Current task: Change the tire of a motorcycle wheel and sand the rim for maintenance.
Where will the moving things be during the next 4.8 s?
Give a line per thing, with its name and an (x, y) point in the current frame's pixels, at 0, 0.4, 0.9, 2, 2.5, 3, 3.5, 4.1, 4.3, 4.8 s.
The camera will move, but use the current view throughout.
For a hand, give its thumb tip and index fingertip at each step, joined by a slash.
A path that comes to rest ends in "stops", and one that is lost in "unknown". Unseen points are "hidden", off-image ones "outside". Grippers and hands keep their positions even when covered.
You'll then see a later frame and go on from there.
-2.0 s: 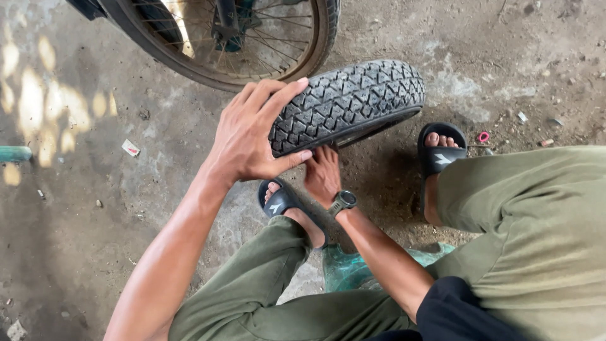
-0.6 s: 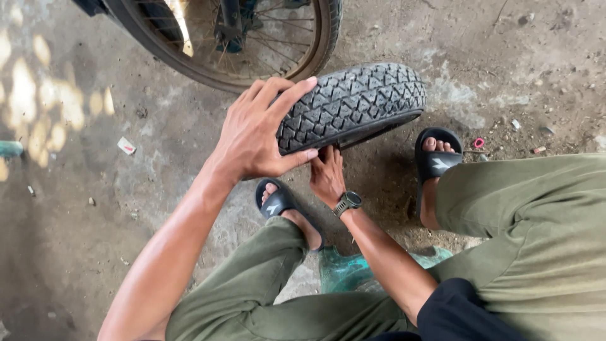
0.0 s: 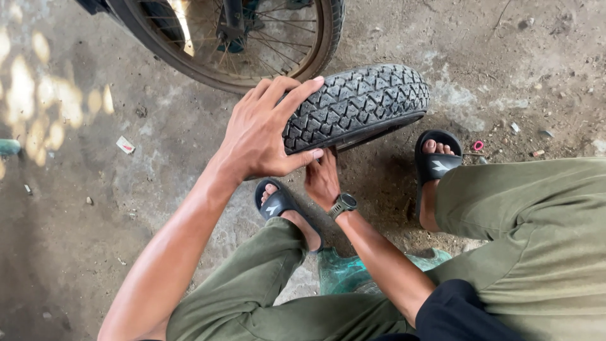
small wheel with black treaded tire: (343, 115) (341, 114) (341, 116) (364, 112) (359, 105) (362, 103) (362, 105) (363, 113) stops
dark red sandpaper piece: (332, 152) (325, 154) (338, 151) (363, 145) (364, 143) (365, 142) (367, 142) (368, 143) (365, 145) (358, 151)
left hand: (319, 153)/(319, 80) (319, 152)/(319, 78) (322, 153)/(324, 80) (339, 159)/(355, 73) (333, 153)/(345, 66) (337, 154)/(348, 68) (337, 154)/(350, 67) (342, 159)/(355, 74) stops
right hand: (312, 164)/(306, 154) (303, 168)/(300, 159) (315, 160)/(309, 165) (343, 164)/(340, 166) (343, 167)/(336, 147) (341, 156)/(337, 143) (342, 157)/(337, 161) (337, 161)/(341, 153) (340, 158)/(335, 163) (335, 166)/(334, 169)

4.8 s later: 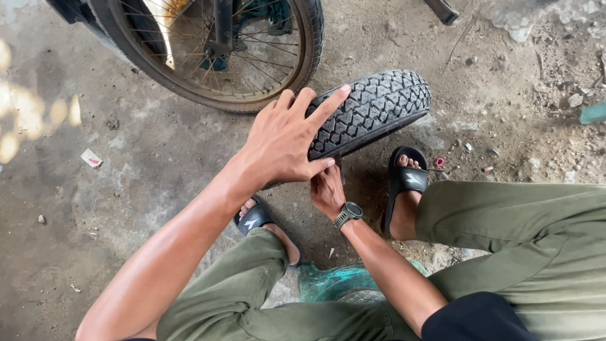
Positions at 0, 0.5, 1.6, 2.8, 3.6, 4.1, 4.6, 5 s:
left hand: (332, 165)/(346, 88) (337, 165)/(352, 89) (336, 164)/(352, 89) (336, 164)/(352, 89) (329, 162)/(343, 83) (321, 159)/(337, 82) (318, 161)/(336, 83) (311, 158)/(329, 80)
right hand: (317, 176)/(316, 179) (324, 169)/(324, 184) (320, 173)/(317, 176) (328, 172)/(327, 177) (319, 165)/(315, 165) (309, 169)/(306, 165) (324, 170)/(315, 157) (306, 166)/(300, 152)

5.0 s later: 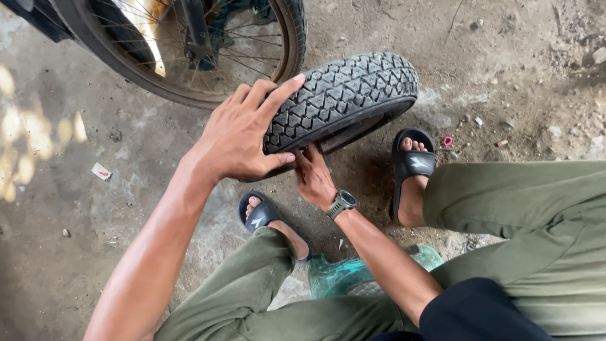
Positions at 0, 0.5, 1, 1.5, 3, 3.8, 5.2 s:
dark red sandpaper piece: hidden hidden hidden (322, 151) (318, 156) hidden (334, 144)
right hand: (299, 165)/(291, 151) (315, 163)/(306, 159) (315, 164)/(304, 151) (305, 164)/(301, 163) (296, 164)/(291, 158) (306, 165)/(304, 163) (315, 165)/(305, 150)

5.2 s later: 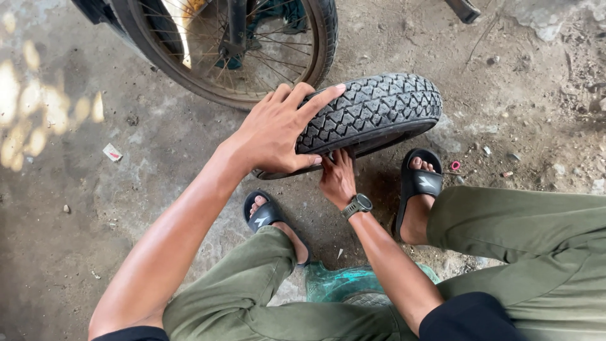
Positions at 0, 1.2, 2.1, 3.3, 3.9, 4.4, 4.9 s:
right hand: (328, 170)/(320, 154) (320, 169)/(317, 165) (319, 167)/(315, 163) (319, 167)/(316, 157) (318, 169)/(314, 160) (332, 170)/(332, 161) (335, 174)/(337, 156)

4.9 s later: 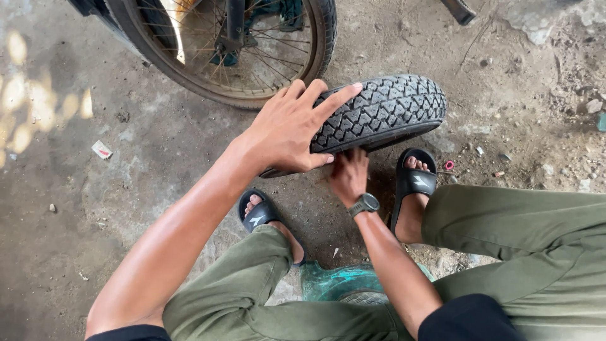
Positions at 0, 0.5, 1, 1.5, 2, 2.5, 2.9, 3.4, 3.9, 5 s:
small wheel with black treaded tire: (360, 120) (358, 117) (344, 117) (347, 120) (353, 118) (355, 117) (355, 116) (352, 118) (352, 120) (356, 123)
left hand: (328, 162)/(356, 85) (339, 154)/(365, 78) (338, 145)/(362, 67) (341, 150)/(367, 73) (345, 152)/(371, 76) (348, 153)/(373, 78) (349, 154)/(375, 78) (350, 155)/(375, 80) (350, 160)/(376, 85) (352, 167)/(379, 90)
right hand: (332, 174)/(335, 155) (343, 169)/(341, 160) (362, 158)/(359, 155) (353, 161)/(363, 156) (344, 155)/(352, 151) (359, 152)/(366, 152) (356, 154)/(361, 148) (347, 157)/(346, 167) (363, 154)/(363, 163) (361, 151)/(372, 144)

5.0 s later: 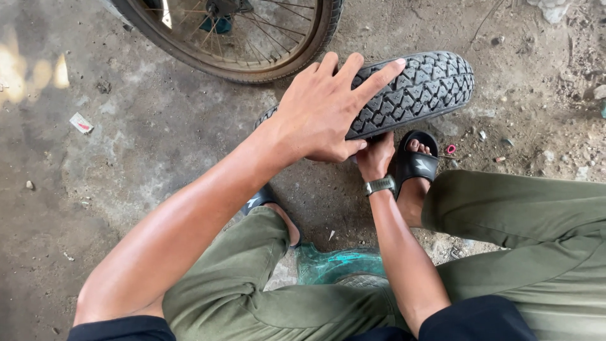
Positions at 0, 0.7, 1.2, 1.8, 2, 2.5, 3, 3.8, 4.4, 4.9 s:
left hand: (361, 150)/(400, 62) (363, 146)/(398, 60) (365, 148)/(403, 62) (371, 148)/(409, 64) (378, 148)/(415, 65) (382, 143)/(416, 57) (389, 147)/(425, 63) (388, 149)/(426, 65) stops
right hand: (364, 132)/(376, 125) (364, 136)/(373, 115) (353, 150)/(354, 153) (365, 157)/(368, 147) (353, 148)/(360, 145) (364, 153)/(371, 144) (366, 147)/(373, 140) (365, 154)/(368, 154) (370, 156)/(375, 151) (376, 148)/(379, 147)

